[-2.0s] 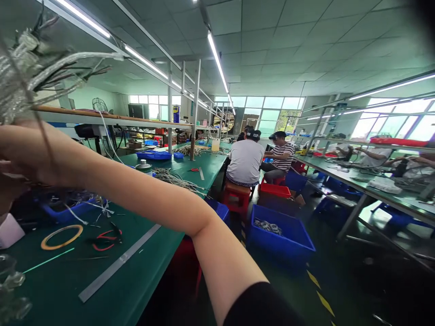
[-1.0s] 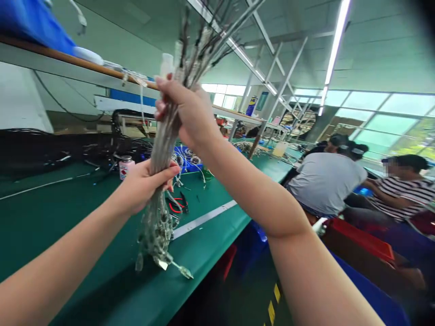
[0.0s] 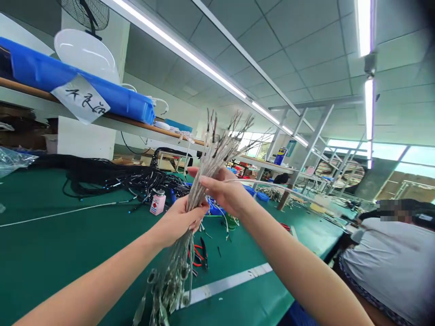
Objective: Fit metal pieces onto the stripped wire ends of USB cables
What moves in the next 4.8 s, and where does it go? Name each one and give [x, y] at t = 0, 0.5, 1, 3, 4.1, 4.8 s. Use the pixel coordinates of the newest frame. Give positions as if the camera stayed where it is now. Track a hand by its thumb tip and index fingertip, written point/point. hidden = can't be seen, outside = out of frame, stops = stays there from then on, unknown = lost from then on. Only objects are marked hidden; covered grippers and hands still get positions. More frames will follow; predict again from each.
bundle of silver USB cables: [194, 204] [192, 203] [194, 208] outside [117, 310] [124, 304]
left hand: [212, 207]/[207, 208] [211, 208]/[206, 212] [214, 211]/[206, 214] outside [142, 289]/[141, 294] [144, 294]/[135, 317]
right hand: [202, 175]/[203, 167] [215, 158]/[209, 168] [200, 185]/[211, 204] [152, 254]/[156, 254] [144, 280]/[145, 280] [154, 269]/[160, 276]

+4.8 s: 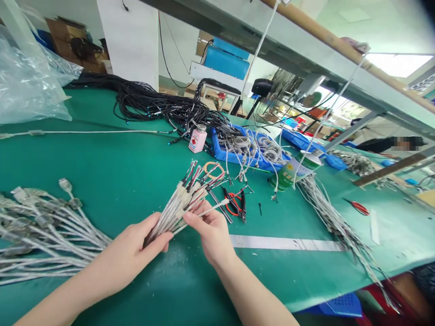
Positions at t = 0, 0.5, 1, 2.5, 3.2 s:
bundle of silver USB cables: [153, 234] [147, 237] [152, 234] [164, 251] [155, 247]
left hand: [174, 231]/[166, 244] [166, 236]/[159, 248] unknown
right hand: [185, 213]/[193, 220] [211, 198]/[207, 206] [210, 195]/[205, 200] [168, 235]/[155, 231] [184, 218]/[185, 220]

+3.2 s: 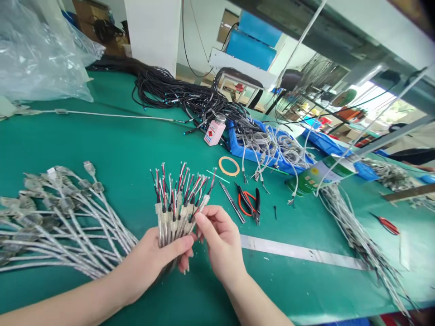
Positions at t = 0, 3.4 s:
bundle of silver USB cables: [170, 240] [153, 234]
left hand: [194, 230]/[192, 246] [183, 225]/[180, 225]
right hand: [201, 214]/[200, 216] [266, 287]/[254, 296]

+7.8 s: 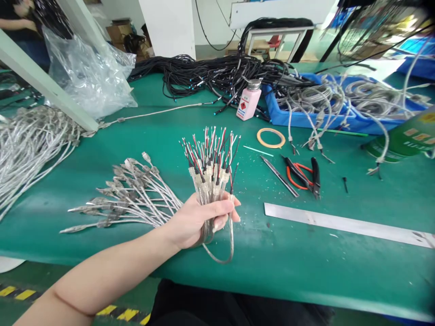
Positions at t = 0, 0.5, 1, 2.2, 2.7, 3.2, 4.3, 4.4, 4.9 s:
bundle of silver USB cables: [207, 204] [208, 203] [210, 206] [209, 208] [207, 203] [208, 203] [194, 191] [197, 194] [202, 197]
left hand: [237, 203]/[237, 207] [236, 205]/[237, 205] [240, 213]/[235, 209] [237, 210]/[233, 210] [240, 208]/[232, 209] [234, 200]/[233, 202] [218, 185]/[220, 188] [220, 186]/[224, 188] [228, 192]/[225, 202]

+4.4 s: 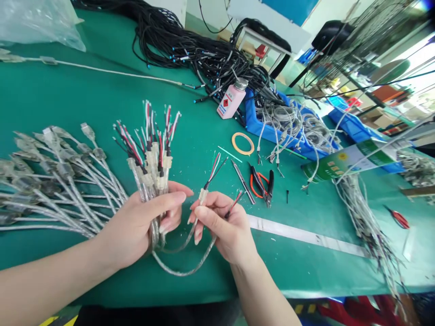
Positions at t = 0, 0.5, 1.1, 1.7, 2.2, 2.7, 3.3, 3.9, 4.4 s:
bundle of silver USB cables: [154, 201] [161, 206] [159, 205] [158, 203] [156, 205] [163, 208] [167, 209] [148, 194] [134, 190]
metal tweezers: [243, 182] [243, 182] [243, 182] [243, 182] [239, 171] [239, 183] [208, 202] [193, 275] [214, 205]
left hand: [187, 193]/[190, 196] [194, 202]/[188, 215] [197, 207]/[193, 211] [192, 198]/[187, 204] [193, 202]/[191, 200] [195, 207]/[187, 203] [198, 214]/[193, 210] [184, 187]/[172, 180] [171, 176]/[163, 170]
right hand: [198, 210]/[196, 210] [186, 219]/[194, 221] [191, 219]/[184, 230] [243, 181]/[248, 171] [241, 169]/[241, 172] [238, 176]/[234, 174] [211, 207]/[206, 211] [191, 297]/[204, 271] [222, 208]/[211, 192]

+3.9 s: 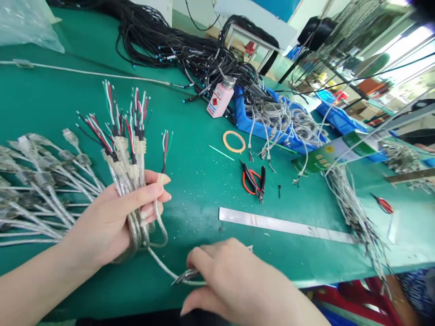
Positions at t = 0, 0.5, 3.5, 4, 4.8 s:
bundle of silver USB cables: [133, 199] [117, 197] [157, 208] [155, 212] [157, 214]
metal tweezers: [187, 276] [205, 205] [220, 187] [196, 202] [204, 208]
left hand: [171, 189]/[159, 183] [157, 180]/[148, 173] [188, 199]/[183, 198] [187, 213]/[179, 208] [191, 218]/[186, 215]
right hand: [185, 299]/[198, 272] [215, 207]/[203, 192] [216, 189]/[204, 188] [200, 205]/[195, 210] [199, 206]/[195, 221]

